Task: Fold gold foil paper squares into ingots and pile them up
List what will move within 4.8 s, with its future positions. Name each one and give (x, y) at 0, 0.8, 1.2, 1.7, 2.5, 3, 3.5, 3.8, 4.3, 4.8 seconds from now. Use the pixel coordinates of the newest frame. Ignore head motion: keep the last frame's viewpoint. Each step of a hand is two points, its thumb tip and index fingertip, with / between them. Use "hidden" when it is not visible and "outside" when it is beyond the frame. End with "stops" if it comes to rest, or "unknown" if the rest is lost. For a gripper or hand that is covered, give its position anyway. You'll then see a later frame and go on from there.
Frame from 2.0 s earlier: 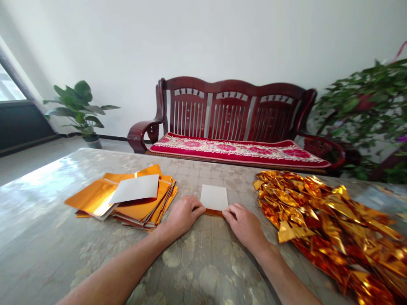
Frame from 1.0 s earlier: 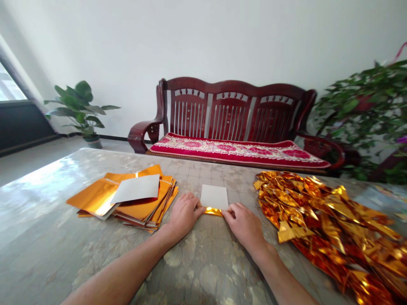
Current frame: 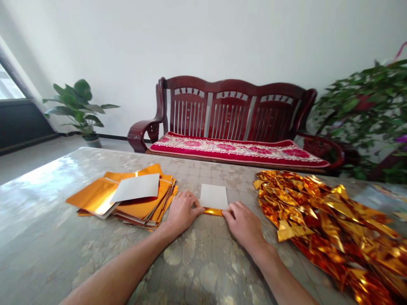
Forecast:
left hand: (203, 208)/(198, 210) (208, 214)/(210, 216) (201, 222)/(204, 222) (207, 230)/(211, 232) (211, 215)/(217, 206) (208, 208)/(210, 211) (205, 210)/(210, 207) (209, 215)/(208, 220) (206, 211)/(205, 216) (204, 208)/(201, 213)
right hand: (226, 210)/(229, 216) (220, 214)/(216, 212) (230, 220)/(224, 220) (228, 209)/(231, 209) (231, 209)/(227, 199) (222, 214)/(221, 212) (224, 212)/(222, 213) (222, 217)/(222, 221) (224, 213)/(221, 217) (227, 213)/(225, 218)

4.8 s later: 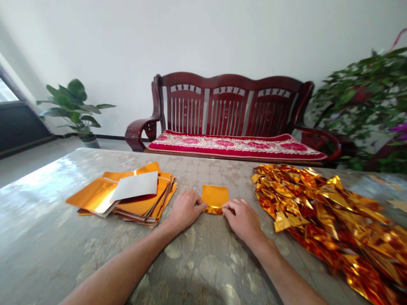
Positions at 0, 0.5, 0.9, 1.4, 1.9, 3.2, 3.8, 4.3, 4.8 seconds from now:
gold foil paper square with white back: (215, 199) (215, 200) (215, 200) (214, 199) (215, 199) (214, 198) (215, 197) (213, 195) (209, 192)
left hand: (203, 203)/(200, 208) (203, 205)/(199, 208) (203, 205)/(198, 209) (204, 205)/(199, 208) (204, 205)/(198, 208) (203, 220)/(205, 220) (205, 212)/(206, 213) (204, 213)/(205, 214) (203, 205)/(205, 207)
right hand: (226, 207)/(224, 212) (227, 208)/(226, 211) (227, 208)/(226, 212) (226, 209)/(226, 212) (224, 208)/(226, 212) (235, 205)/(234, 201) (224, 206)/(223, 208) (225, 207)/(222, 208) (223, 203)/(222, 206)

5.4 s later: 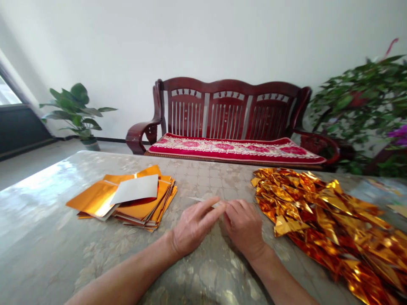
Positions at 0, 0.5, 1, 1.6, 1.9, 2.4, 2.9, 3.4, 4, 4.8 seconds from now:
gold foil paper square with white back: (207, 202) (217, 202) (216, 204) (217, 205) (217, 205) (216, 205) (216, 204) (216, 205) (217, 206) (217, 212)
left hand: (214, 218)/(223, 207) (209, 208)/(211, 208) (210, 214)/(206, 220) (206, 210)/(202, 213) (206, 209)/(200, 211) (205, 209)/(202, 206) (211, 222)/(216, 220) (205, 221)/(208, 219) (201, 219)/(204, 217) (199, 208)/(202, 206)
right hand: (225, 207)/(221, 206) (225, 210)/(222, 209) (222, 217)/(219, 219) (227, 213)/(223, 215) (228, 213)/(226, 214) (228, 213)/(226, 211) (225, 212)/(226, 206) (228, 212)/(229, 203) (230, 213)/(224, 212) (222, 219)/(219, 220)

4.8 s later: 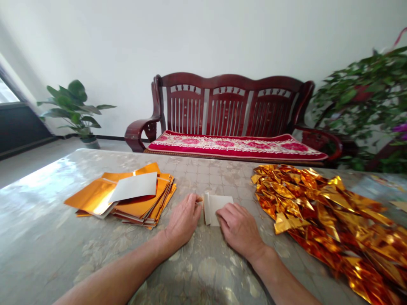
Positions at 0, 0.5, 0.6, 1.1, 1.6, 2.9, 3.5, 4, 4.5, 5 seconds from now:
gold foil paper square with white back: (216, 209) (212, 212) (212, 214) (212, 219) (214, 220) (214, 209) stops
left hand: (198, 205)/(201, 204) (204, 216)/(210, 211) (205, 214)/(210, 212) (204, 215)/(204, 214) (204, 219)/(206, 217) (206, 210)/(204, 214) (203, 204)/(200, 209) (203, 205)/(200, 208) (201, 206)/(199, 207) (199, 203)/(196, 208)
right hand: (221, 216)/(218, 218) (220, 214)/(212, 209) (221, 214)/(214, 213) (225, 213)/(218, 213) (224, 213)/(216, 209) (233, 223)/(219, 206) (224, 207)/(222, 210) stops

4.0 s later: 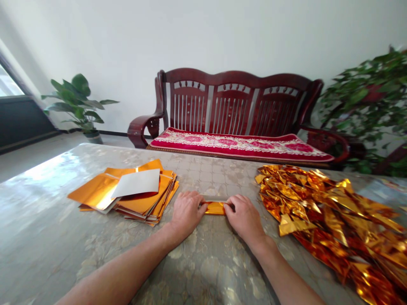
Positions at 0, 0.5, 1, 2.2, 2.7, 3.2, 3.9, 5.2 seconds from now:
left hand: (205, 204)/(203, 207) (204, 205)/(201, 205) (202, 202)/(199, 207) (206, 205)/(206, 207) (212, 217)/(220, 214) (216, 230)/(220, 213) (211, 252)/(210, 216) (210, 215)/(209, 218)
right hand: (227, 203)/(228, 208) (228, 204)/(228, 208) (227, 204)/(227, 208) (227, 204)/(230, 204) (227, 204)/(227, 204) (222, 207)/(228, 204) (227, 206)/(229, 203) (216, 213)/(216, 217)

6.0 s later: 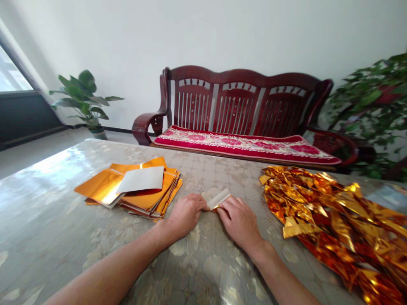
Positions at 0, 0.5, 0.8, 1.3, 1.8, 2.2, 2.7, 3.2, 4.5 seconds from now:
left hand: (199, 208)/(210, 212) (198, 206)/(210, 209) (198, 206)/(208, 209) (201, 207)/(211, 212) (199, 207)/(209, 212) (208, 208)/(208, 213) (210, 208)/(207, 210) (208, 208)/(207, 209) (213, 218)/(215, 217)

